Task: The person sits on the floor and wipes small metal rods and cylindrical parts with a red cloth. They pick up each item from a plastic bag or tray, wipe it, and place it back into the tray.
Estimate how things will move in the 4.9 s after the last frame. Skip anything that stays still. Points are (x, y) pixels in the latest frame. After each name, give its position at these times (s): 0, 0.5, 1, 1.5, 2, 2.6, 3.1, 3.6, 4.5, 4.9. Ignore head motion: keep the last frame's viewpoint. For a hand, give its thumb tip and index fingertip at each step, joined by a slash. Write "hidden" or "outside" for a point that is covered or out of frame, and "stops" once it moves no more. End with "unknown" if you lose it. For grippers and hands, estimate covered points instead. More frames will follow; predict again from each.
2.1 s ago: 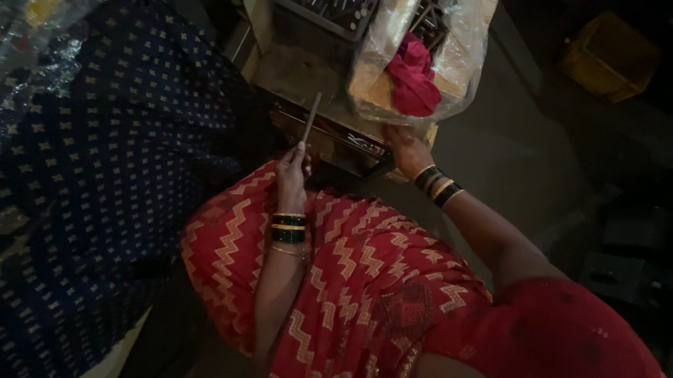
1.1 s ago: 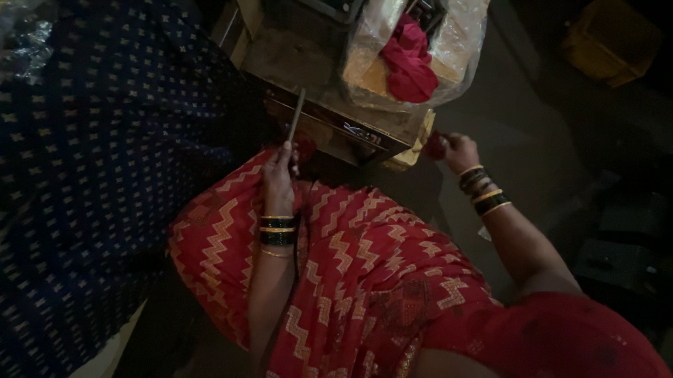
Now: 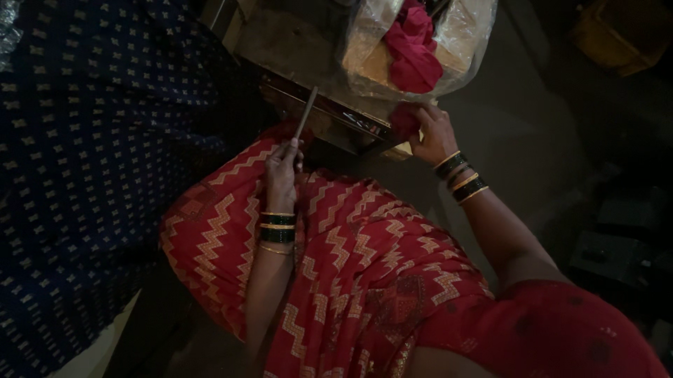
thin metal rod: (305, 116) (320, 117) (329, 122) (329, 118) (317, 113) (296, 106) (286, 104) (278, 102) (274, 103) (280, 105)
small dark red rag: (405, 121) (402, 122) (418, 164) (423, 170) (395, 170) (359, 124) (295, 45) (286, 65) (277, 34) (312, 65)
left hand: (295, 140)/(303, 143) (307, 143)/(314, 144) (316, 145)/(322, 149) (313, 141)/(320, 143) (305, 138)/(314, 141) (288, 135)/(298, 135) (280, 133)/(291, 133) (274, 131)/(285, 131) (269, 132)/(281, 139) (276, 132)/(287, 134)
right hand: (413, 134)/(407, 107) (411, 124)/(409, 118) (410, 180)/(415, 177) (418, 172)/(425, 166) (404, 159)/(404, 159) (360, 94)/(354, 88) outside (306, 76)/(293, 55) (255, 49)/(253, 2) (297, 84)/(302, 47)

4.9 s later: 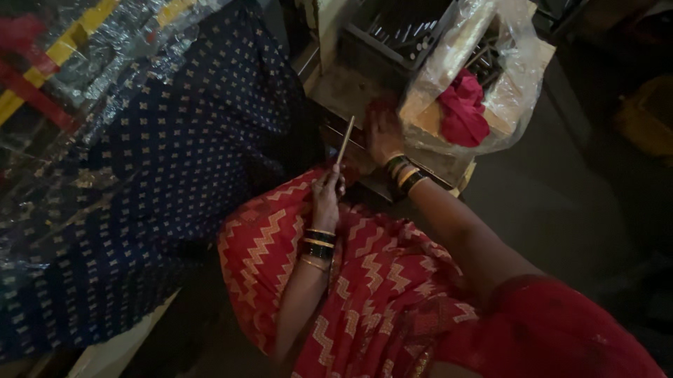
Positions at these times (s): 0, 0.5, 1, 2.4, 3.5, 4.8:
thin metal rod: (344, 143) (350, 144) (346, 141) (356, 143) (367, 163) (366, 161)
small dark red rag: (379, 113) (421, 170) (477, 184) (386, 105) stops
left hand: (336, 165)/(344, 169) (340, 168)/(349, 171) (336, 167)/(346, 169) (345, 168)/(352, 171) (355, 179)/(362, 175) (354, 179)/(360, 174)
right hand: (361, 128)/(369, 99) (418, 179)/(418, 158) (473, 203)/(478, 190) (372, 136)/(371, 123) (394, 150)/(392, 146) (391, 148)/(387, 138)

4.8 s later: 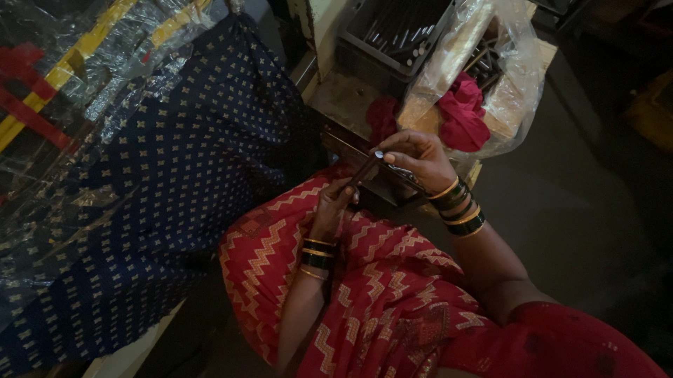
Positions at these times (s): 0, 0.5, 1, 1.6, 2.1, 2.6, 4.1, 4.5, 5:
thin metal rod: (364, 170) (364, 161) (372, 155) (367, 160) (377, 141) (356, 118) (364, 112) stops
bright pinkish-red cloth: (463, 113) (463, 113) (463, 113) (463, 113) (463, 113) (463, 113) (459, 91) (464, 92) (374, 168)
left hand: (353, 188)/(360, 183) (350, 186)/(355, 177) (331, 180)/(347, 169) (341, 182)/(347, 172) (341, 176)/(347, 166) (337, 175)/(344, 167) (347, 179)/(355, 170) (342, 172)/(341, 148) (360, 167)/(380, 150)
right hand: (388, 157)/(383, 147) (364, 169)/(359, 164) (385, 143)/(381, 150) (377, 148)/(374, 158) (382, 127)/(377, 135) (344, 106)/(352, 92) (452, 105)/(459, 93) (488, 85)/(503, 58) (377, 159)/(367, 149)

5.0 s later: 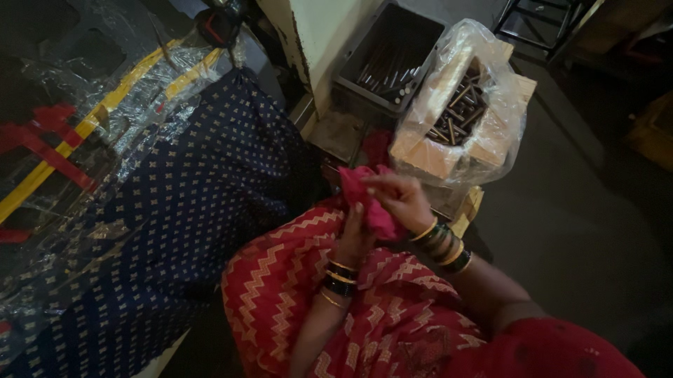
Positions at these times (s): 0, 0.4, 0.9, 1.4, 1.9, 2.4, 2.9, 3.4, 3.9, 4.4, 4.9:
bright pinkish-red cloth: (368, 200) (377, 207) (407, 208) (388, 196) (354, 202) (352, 205) (377, 203) (342, 185) (421, 125) (454, 129) (462, 135)
left hand: (355, 199)/(375, 182) (364, 197)/(375, 194) (372, 209)/(362, 192) (387, 215)/(367, 184) (365, 213)/(368, 195) (349, 204)/(360, 194) (372, 216)/(357, 191) (331, 200)/(352, 188) (337, 199)/(378, 194) (338, 199)/(367, 197) (335, 201)/(354, 199)
right hand: (371, 191)/(362, 182) (390, 218)/(372, 199) (417, 197)/(406, 172) (400, 192)/(390, 176) (376, 193)/(378, 183) (354, 200)/(359, 186) (380, 174)/(382, 177) (347, 219)/(340, 185) (419, 151)/(431, 121) (430, 145)/(444, 129) (421, 145)/(425, 126)

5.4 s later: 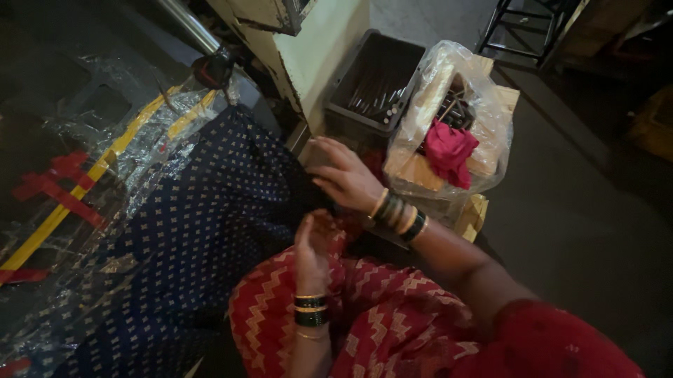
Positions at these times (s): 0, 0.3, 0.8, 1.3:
left hand: (308, 216)/(322, 210) (290, 203)/(303, 199) (248, 166)/(259, 161) (222, 154)/(212, 141)
right hand: (317, 185)/(310, 170) (252, 142)/(231, 112) (177, 32)/outside (185, 34)/(158, 10)

